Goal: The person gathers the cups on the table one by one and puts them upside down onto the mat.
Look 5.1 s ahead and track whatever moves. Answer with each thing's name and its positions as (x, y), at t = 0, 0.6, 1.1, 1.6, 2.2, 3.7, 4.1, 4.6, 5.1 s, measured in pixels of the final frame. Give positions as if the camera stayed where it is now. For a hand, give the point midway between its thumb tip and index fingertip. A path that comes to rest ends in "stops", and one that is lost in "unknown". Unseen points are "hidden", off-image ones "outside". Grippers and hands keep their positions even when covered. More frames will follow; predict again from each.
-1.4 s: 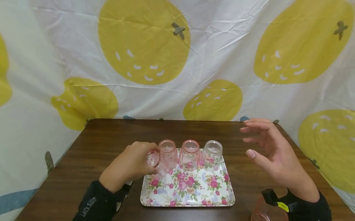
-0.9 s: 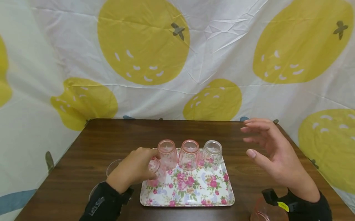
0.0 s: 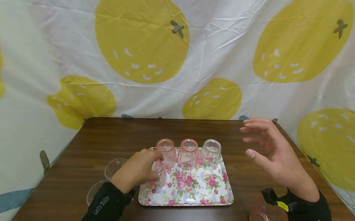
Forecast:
pink glass cup: (265, 211) (265, 211) (265, 211) (265, 211) (264, 209) (240, 178) (224, 159) (206, 151) (195, 154)
left hand: (160, 164) (161, 155) (160, 147) (157, 147) (155, 147) (155, 146) (157, 146) (163, 146) (174, 150)
right hand: (238, 135) (237, 140) (240, 164) (244, 185) (250, 205) (237, 171) (228, 154) (213, 146) (202, 149)

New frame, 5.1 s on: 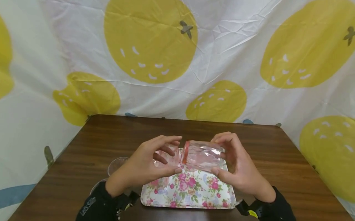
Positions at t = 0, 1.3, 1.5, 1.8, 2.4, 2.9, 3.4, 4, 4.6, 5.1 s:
pink glass cup: (202, 156) (190, 157) (187, 158) (182, 159) (181, 167) (180, 177) (180, 184) (179, 188) stops
left hand: (179, 151) (177, 150) (178, 153) (178, 157) (180, 162) (179, 170) (179, 177) (181, 181) (180, 180) (145, 154)
right hand: (208, 152) (209, 144) (217, 139) (221, 137) (220, 139) (218, 139) (219, 139) (219, 139) (218, 139) (222, 138)

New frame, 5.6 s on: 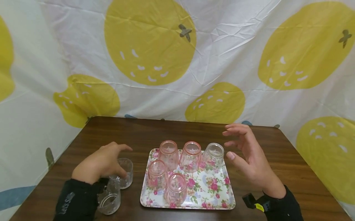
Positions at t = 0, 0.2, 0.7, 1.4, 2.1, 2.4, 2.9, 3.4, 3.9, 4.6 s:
clear glass cup: (123, 173) (123, 173) (123, 172) (129, 155) (137, 142) (147, 144) (160, 148) (173, 147) (180, 150) (184, 154)
left hand: (132, 160) (132, 163) (131, 166) (135, 149) (139, 138) (144, 139) (151, 142) (159, 141) (167, 144) (170, 146)
right hand: (221, 138) (221, 139) (220, 139) (220, 139) (220, 139) (219, 140) (215, 142) (210, 145) (200, 146) (196, 149)

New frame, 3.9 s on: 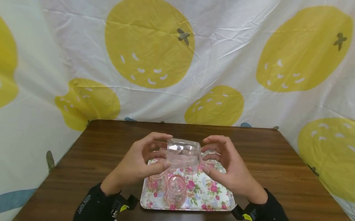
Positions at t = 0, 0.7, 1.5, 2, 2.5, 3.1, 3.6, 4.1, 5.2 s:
clear glass cup: (184, 153) (187, 157) (193, 151) (192, 155) (196, 161) (197, 166) (197, 170) (197, 174) (196, 177)
left hand: (168, 147) (171, 149) (170, 145) (164, 142) stops
right hand: (201, 149) (197, 152) (201, 149) (199, 151) (197, 157) (194, 161) (192, 165) (192, 167) (190, 170)

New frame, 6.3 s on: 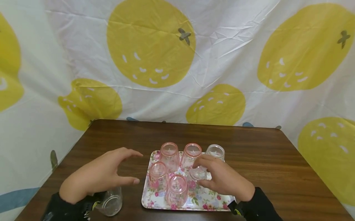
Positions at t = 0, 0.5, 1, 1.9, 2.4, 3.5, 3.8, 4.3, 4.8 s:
clear glass cup: (109, 200) (109, 200) (113, 196) (134, 173) (151, 156) (180, 153) (187, 155) (193, 156) (214, 149)
left hand: (143, 164) (125, 187) (121, 194) (138, 170) (148, 153) (171, 149) (178, 150) (182, 151) (175, 142)
right hand: (191, 171) (196, 166) (199, 164) (200, 162) (200, 157) (195, 151) (195, 151) (198, 152) (216, 147)

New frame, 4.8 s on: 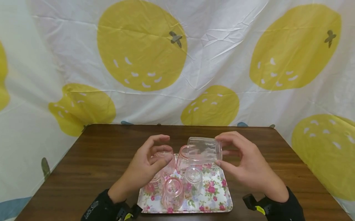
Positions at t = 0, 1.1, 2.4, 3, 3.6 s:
clear glass cup: (205, 151) (216, 172) (216, 183) (215, 186) (213, 187)
left hand: (168, 144) (160, 141) (157, 140) stops
right hand: (209, 148) (216, 167) (214, 177) (210, 179) (207, 180)

